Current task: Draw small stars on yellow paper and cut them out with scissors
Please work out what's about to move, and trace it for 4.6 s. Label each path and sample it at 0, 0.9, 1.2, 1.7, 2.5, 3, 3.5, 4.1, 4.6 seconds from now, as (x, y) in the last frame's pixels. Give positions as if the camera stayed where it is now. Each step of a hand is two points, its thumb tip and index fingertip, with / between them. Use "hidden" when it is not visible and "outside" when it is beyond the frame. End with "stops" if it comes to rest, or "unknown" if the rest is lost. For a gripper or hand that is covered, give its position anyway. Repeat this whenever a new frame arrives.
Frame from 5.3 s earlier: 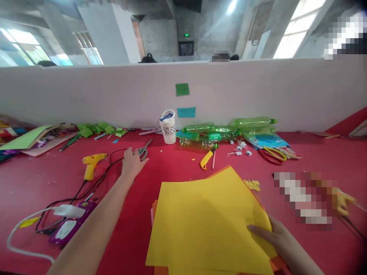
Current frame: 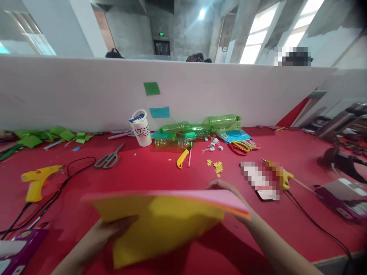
stack of colored paper with yellow top sheet: (166, 218) (188, 217) (187, 215) (202, 218) (202, 211) stops
pink pencil: (190, 157) (188, 159) (185, 162) (238, 157) (198, 170) (181, 177) (179, 182) (182, 187) (186, 182)
left hand: (122, 216)/(125, 208) (143, 220)/(147, 208) (141, 219)/(145, 207) (157, 216)/(161, 202) (144, 193)/(141, 196) (149, 185)/(151, 186) (148, 184)/(150, 185) (153, 184)/(155, 185) (158, 183)/(158, 184)
right hand: (199, 194)/(195, 190) (179, 159)/(176, 159) (177, 162)/(174, 162) (225, 162)/(224, 164) (178, 173)/(177, 179) (158, 184)/(159, 184) (159, 187)/(157, 189) (164, 180)/(161, 178) (166, 187)/(166, 187)

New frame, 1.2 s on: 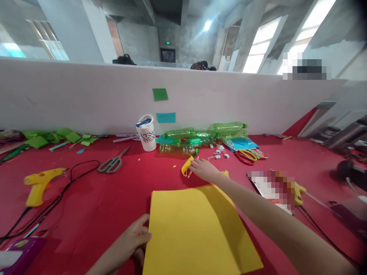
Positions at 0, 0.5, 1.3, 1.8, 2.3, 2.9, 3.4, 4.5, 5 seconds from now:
stack of colored paper with yellow top sheet: (195, 231) (212, 235) (212, 227) stops
pink pencil: (191, 170) (251, 169) (209, 182) (189, 188) (187, 193) (189, 199) (195, 193) stops
left hand: (146, 234)/(150, 219) (163, 231)/(166, 215) (149, 203)/(145, 206) (154, 195)/(156, 196) (153, 193)/(155, 195) (158, 193)/(160, 194) (163, 192)/(163, 194) stops
right hand: (183, 170)/(180, 170) (236, 174)/(235, 176) (188, 185)/(186, 191) (164, 194)/(164, 194) (164, 198)/(162, 199) (170, 190)/(166, 187) (172, 198)/(172, 198) (171, 200)/(171, 202) (171, 198)/(172, 199)

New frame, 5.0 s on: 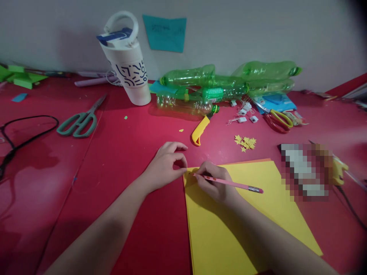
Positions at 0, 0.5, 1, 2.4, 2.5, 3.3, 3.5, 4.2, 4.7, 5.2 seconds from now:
pink pencil: (229, 183) (230, 184) (233, 186) (231, 184) (230, 183) (227, 185) (229, 186) (235, 186) (233, 190) (229, 193)
right hand: (186, 178)/(187, 181) (187, 178)/(188, 180) (191, 182)/(192, 184) (188, 181)/(190, 184) (188, 181)/(188, 184) (184, 181)/(184, 183) (185, 180)/(186, 183) (190, 179)/(192, 182) (188, 182)/(188, 185) (186, 185)/(186, 189)

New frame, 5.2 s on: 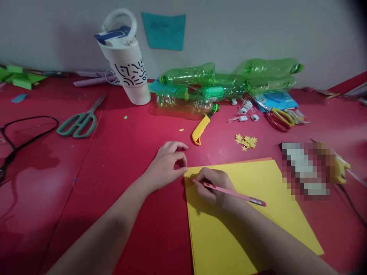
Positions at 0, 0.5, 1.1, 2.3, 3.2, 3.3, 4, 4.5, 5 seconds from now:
pink pencil: (231, 192) (241, 164) (237, 197) (233, 193) (236, 195) (237, 195) (238, 196) (234, 197) (231, 200)
left hand: (174, 168)/(172, 170) (176, 169)/(173, 170) (176, 178)/(176, 172) stops
right hand: (187, 184)/(187, 188) (200, 161)/(201, 170) (192, 193)/(192, 194) (188, 189)/(190, 192) (191, 189)/(195, 193) (192, 190)/(196, 193) (194, 193)/(198, 196) (188, 191)/(191, 196) (185, 191)/(187, 194)

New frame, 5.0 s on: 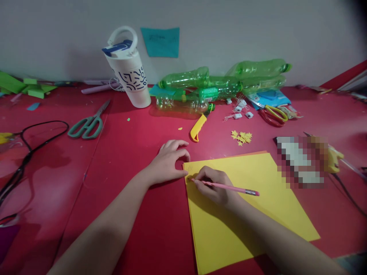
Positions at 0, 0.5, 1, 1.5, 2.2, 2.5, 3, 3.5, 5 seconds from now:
stack of colored paper with yellow top sheet: (241, 207) (241, 207) (241, 207) (241, 207) (241, 207) (241, 207) (249, 211) (240, 194) (235, 186)
pink pencil: (226, 187) (229, 187) (234, 187) (231, 191) (228, 191) (220, 178) (213, 178) (208, 164) (223, 182)
left hand: (176, 172)/(175, 166) (175, 172)/(175, 166) (175, 173)/(175, 166) (175, 173)/(175, 165) (175, 172)/(175, 166) (179, 172)/(175, 166) (181, 171)/(180, 168) (175, 160)/(178, 154) (174, 171)/(178, 161)
right hand: (184, 182)/(186, 185) (186, 180)/(189, 184) (190, 180)/(193, 183) (188, 184)/(190, 188) (187, 185)/(189, 190) (198, 161)/(192, 156) (199, 161)/(192, 159) (192, 150)/(187, 149) (185, 183)/(189, 185)

